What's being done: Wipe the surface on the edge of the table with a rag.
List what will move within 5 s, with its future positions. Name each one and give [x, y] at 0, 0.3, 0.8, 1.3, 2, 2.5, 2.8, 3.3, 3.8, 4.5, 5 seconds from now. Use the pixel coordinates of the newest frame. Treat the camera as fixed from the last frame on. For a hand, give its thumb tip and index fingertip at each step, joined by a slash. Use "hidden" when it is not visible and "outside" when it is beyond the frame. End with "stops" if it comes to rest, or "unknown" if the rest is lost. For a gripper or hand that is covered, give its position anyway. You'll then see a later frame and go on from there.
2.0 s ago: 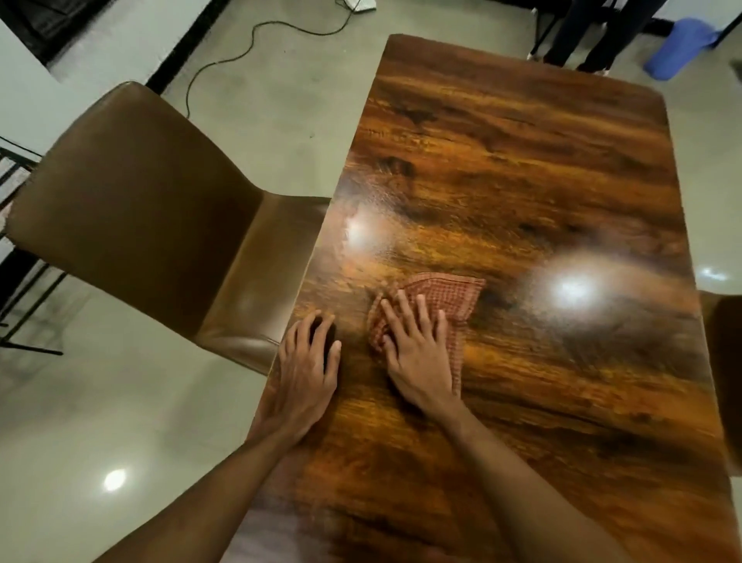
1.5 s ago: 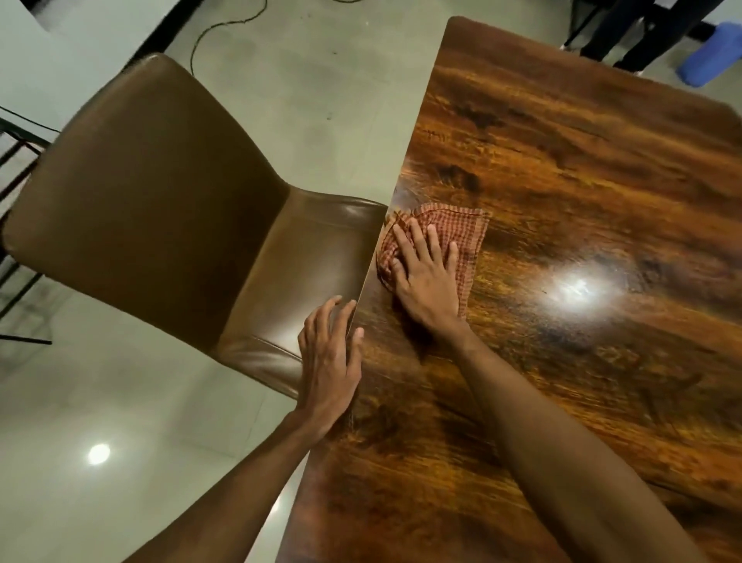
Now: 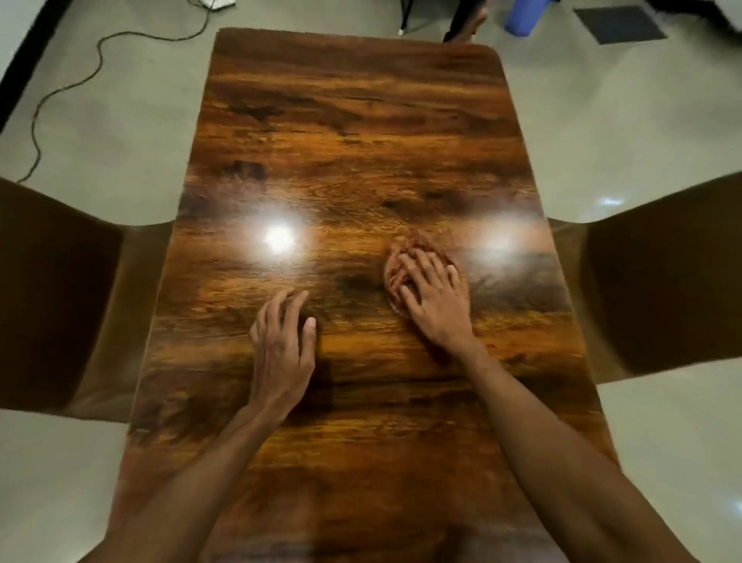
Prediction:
red checkered rag: [417, 269] [533, 297] [412, 334] [185, 375] [188, 326] [171, 405] [218, 407] outside outside outside [592, 516]
left hand: [309, 320]/[305, 296] [385, 340]/[377, 315] [274, 391]/[271, 362] [59, 502]/[62, 464] [82, 447]/[84, 413] [92, 458]/[87, 433] [91, 500]/[91, 465] outside outside outside [537, 555]/[518, 505]
right hand: [404, 287]/[406, 256] [500, 313]/[509, 284] [360, 349]/[378, 314] [143, 430]/[144, 383] [157, 360]/[157, 319] [120, 496]/[109, 449] [196, 445]/[206, 394] outside outside outside [597, 541]/[599, 489]

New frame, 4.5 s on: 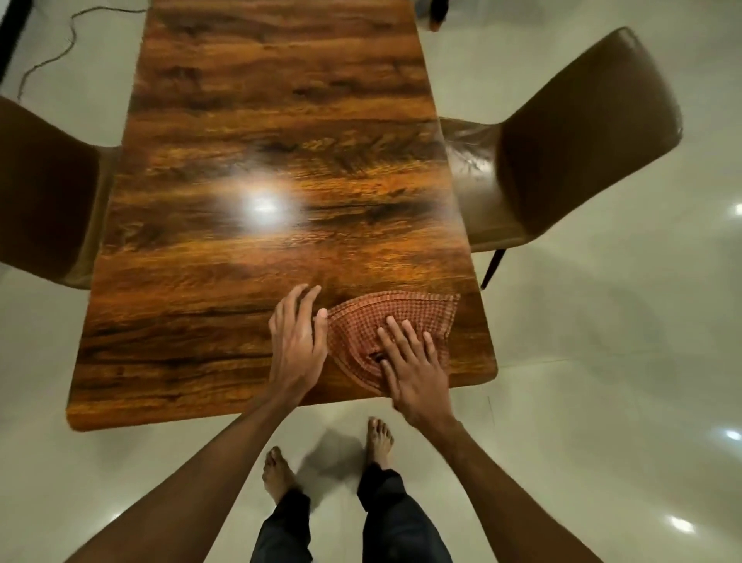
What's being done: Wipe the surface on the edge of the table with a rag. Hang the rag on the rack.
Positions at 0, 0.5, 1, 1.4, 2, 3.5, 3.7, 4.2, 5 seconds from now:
red checkered rag: [388, 332] [440, 283] [392, 227] [313, 166] [399, 135] [212, 346] [75, 344] outside outside
left hand: [319, 312]/[316, 292] [375, 278]/[371, 260] [311, 234]/[307, 220] [269, 184]/[266, 178] [320, 156]/[319, 146] [150, 337]/[159, 334] [7, 330]/[96, 321] outside outside
right hand: [388, 359]/[388, 327] [439, 294]/[450, 269] [380, 234]/[388, 209] [301, 186]/[301, 165] [398, 144]/[406, 126] [214, 336]/[194, 305] [81, 325]/[48, 294] outside outside

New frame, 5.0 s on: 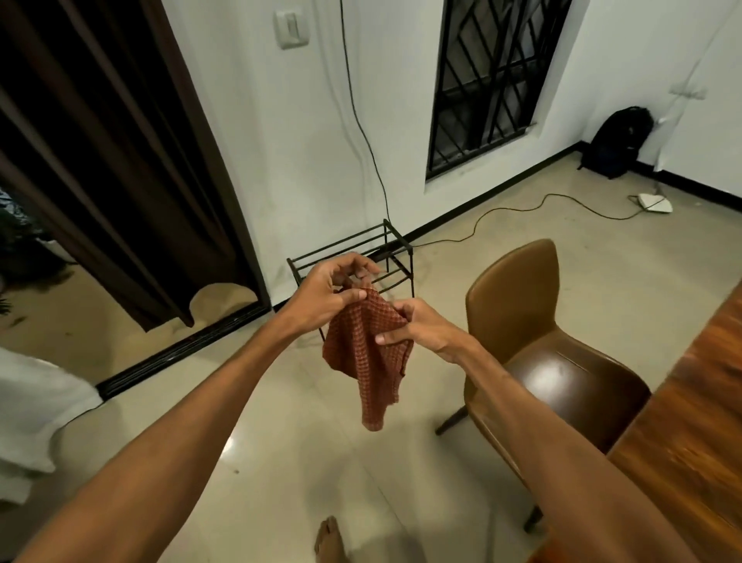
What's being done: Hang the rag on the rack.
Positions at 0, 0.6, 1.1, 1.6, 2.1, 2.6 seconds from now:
red checkered rag: [368, 348] [340, 244] [350, 224] [336, 257] [333, 270] [336, 274]
left hand: [363, 295]/[376, 274] [308, 245]/[302, 247] [331, 235]/[326, 224] [316, 265]/[318, 258] [315, 271]/[314, 269] [327, 282]/[322, 273]
right hand: [380, 340]/[375, 322] [357, 224]/[348, 215] [371, 215]/[364, 211] [354, 250]/[351, 245] [344, 263]/[344, 261] [351, 273]/[346, 267]

